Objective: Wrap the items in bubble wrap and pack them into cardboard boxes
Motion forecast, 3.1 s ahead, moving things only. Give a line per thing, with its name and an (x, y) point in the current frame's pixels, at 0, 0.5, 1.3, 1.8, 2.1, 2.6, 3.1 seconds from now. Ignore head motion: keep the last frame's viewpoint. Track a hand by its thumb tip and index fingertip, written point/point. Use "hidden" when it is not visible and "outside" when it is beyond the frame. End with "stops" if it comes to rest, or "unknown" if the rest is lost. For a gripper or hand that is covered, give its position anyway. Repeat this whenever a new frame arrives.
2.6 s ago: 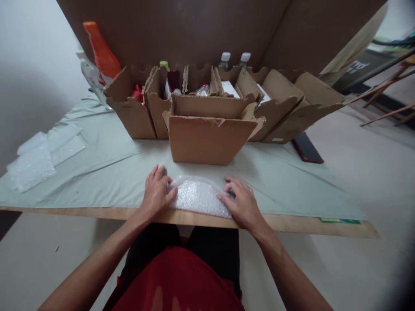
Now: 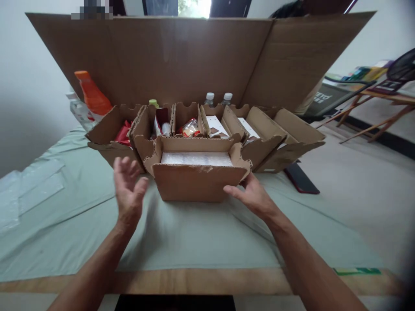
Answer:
bubble wrap sheet: (196, 159) (142, 207) (3, 216) (16, 206) (50, 150) (80, 132) (80, 132)
cardboard box with white and purple carton: (196, 173) (141, 213) (39, 218) (47, 214) (70, 160) (87, 147) (87, 147)
left hand: (150, 175)/(135, 155) (104, 229)/(93, 199) (20, 266)/outside (53, 242)/outside (85, 184)/(14, 180) (102, 184)/(99, 175) (110, 189)/(110, 187)
right hand: (220, 183)/(224, 162) (186, 234)/(205, 180) (91, 194)/(94, 160) (100, 192)/(99, 169) (115, 188)/(110, 177) (115, 188)/(108, 183) (111, 208)/(104, 202)

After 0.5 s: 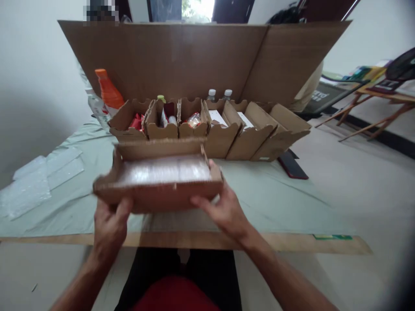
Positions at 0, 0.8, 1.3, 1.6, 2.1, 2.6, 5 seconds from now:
bubble wrap sheet: (165, 171) (66, 173) (65, 174) (85, 135) (105, 121) stops
cardboard box with white and purple carton: (161, 180) (81, 184) (80, 186) (95, 146) (106, 135) stops
left hand: (138, 185)/(126, 167) (78, 209)/(23, 206) (90, 204)/(24, 204) (110, 164)/(59, 156) (121, 167)/(118, 160) (127, 171)/(127, 170) (214, 188)/(218, 185)
right hand: (197, 190)/(211, 156) (120, 167)/(121, 142) (121, 171)/(120, 153) (132, 170)/(127, 161) (133, 170)/(126, 166) (129, 186)/(123, 181) (320, 106)/(319, 108)

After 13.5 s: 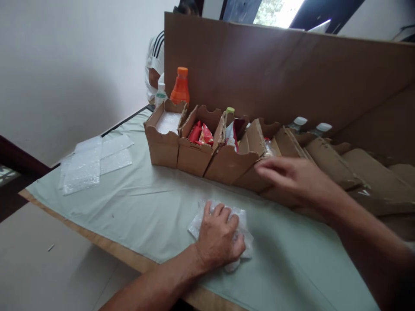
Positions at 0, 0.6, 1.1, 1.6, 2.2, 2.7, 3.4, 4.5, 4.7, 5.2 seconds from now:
bubble wrap sheet: (169, 123) (163, 117) (275, 200) (224, 230) (139, 203) (117, 158) stops
cardboard box with red snack packets: (376, 181) (376, 181) (376, 181) (376, 181) hidden hidden hidden outside outside outside
left hand: (243, 236)/(238, 224) (243, 235)/(238, 220) (238, 243)/(232, 201) (200, 245)/(201, 202) (121, 208)/(125, 175) (104, 166)/(100, 144) (138, 192)/(130, 170) (245, 245)/(250, 228) (247, 246)/(248, 227) (247, 246)/(248, 225)
right hand: (252, 172)/(249, 175) (172, 111)/(169, 113) (295, 227)/(288, 222) (242, 256)/(231, 213) (156, 218)/(145, 185) (135, 169)/(135, 146) (161, 201)/(156, 193) outside outside outside

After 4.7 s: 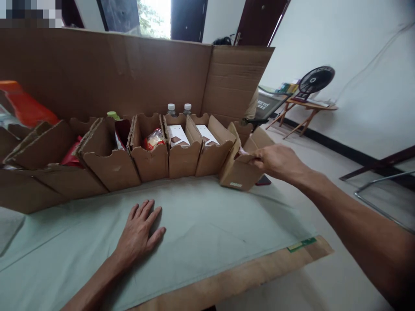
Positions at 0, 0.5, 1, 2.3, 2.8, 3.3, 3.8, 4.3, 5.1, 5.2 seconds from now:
bubble wrap sheet: outside outside outside outside outside outside (119, 260) (136, 254) (132, 260) (133, 259)
cardboard box with red snack packets: (246, 159) (212, 192) (222, 181) (178, 189) stops
left hand: (161, 226)/(160, 209) (158, 227)/(157, 208) (193, 209)/(186, 183) outside outside (20, 286)/(22, 284) (63, 290)/(63, 271) (74, 285)/(84, 259) (64, 300)/(84, 272) (72, 296)/(88, 273)
right hand: (248, 160)/(250, 164) (221, 144)/(213, 142) (235, 195)/(237, 183) unknown

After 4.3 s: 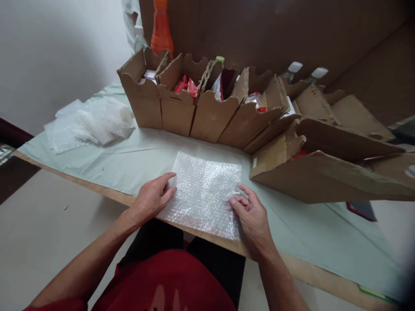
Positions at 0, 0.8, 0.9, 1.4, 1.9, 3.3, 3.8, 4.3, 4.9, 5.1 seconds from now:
bubble wrap sheet: (204, 194) (204, 196) (205, 196) (209, 195) (213, 188) (204, 179) (192, 179) (194, 181) (196, 177) (196, 176)
left hand: (170, 187)/(175, 176) (165, 191)/(177, 183) (169, 192)/(180, 186) (176, 188)/(180, 190) (181, 179)/(177, 185) (179, 187)/(173, 163) (192, 215)/(195, 194) (197, 218)/(197, 198) (191, 189)/(203, 181) (196, 197)/(201, 188)
right hand: (230, 195)/(235, 184) (241, 228)/(230, 206) (239, 227)/(229, 205) (242, 226)/(238, 208) (237, 200)/(237, 204) (226, 169)/(227, 163) (204, 160)/(201, 149) (215, 216)/(204, 198) (207, 209)/(195, 205) (207, 210)/(196, 205)

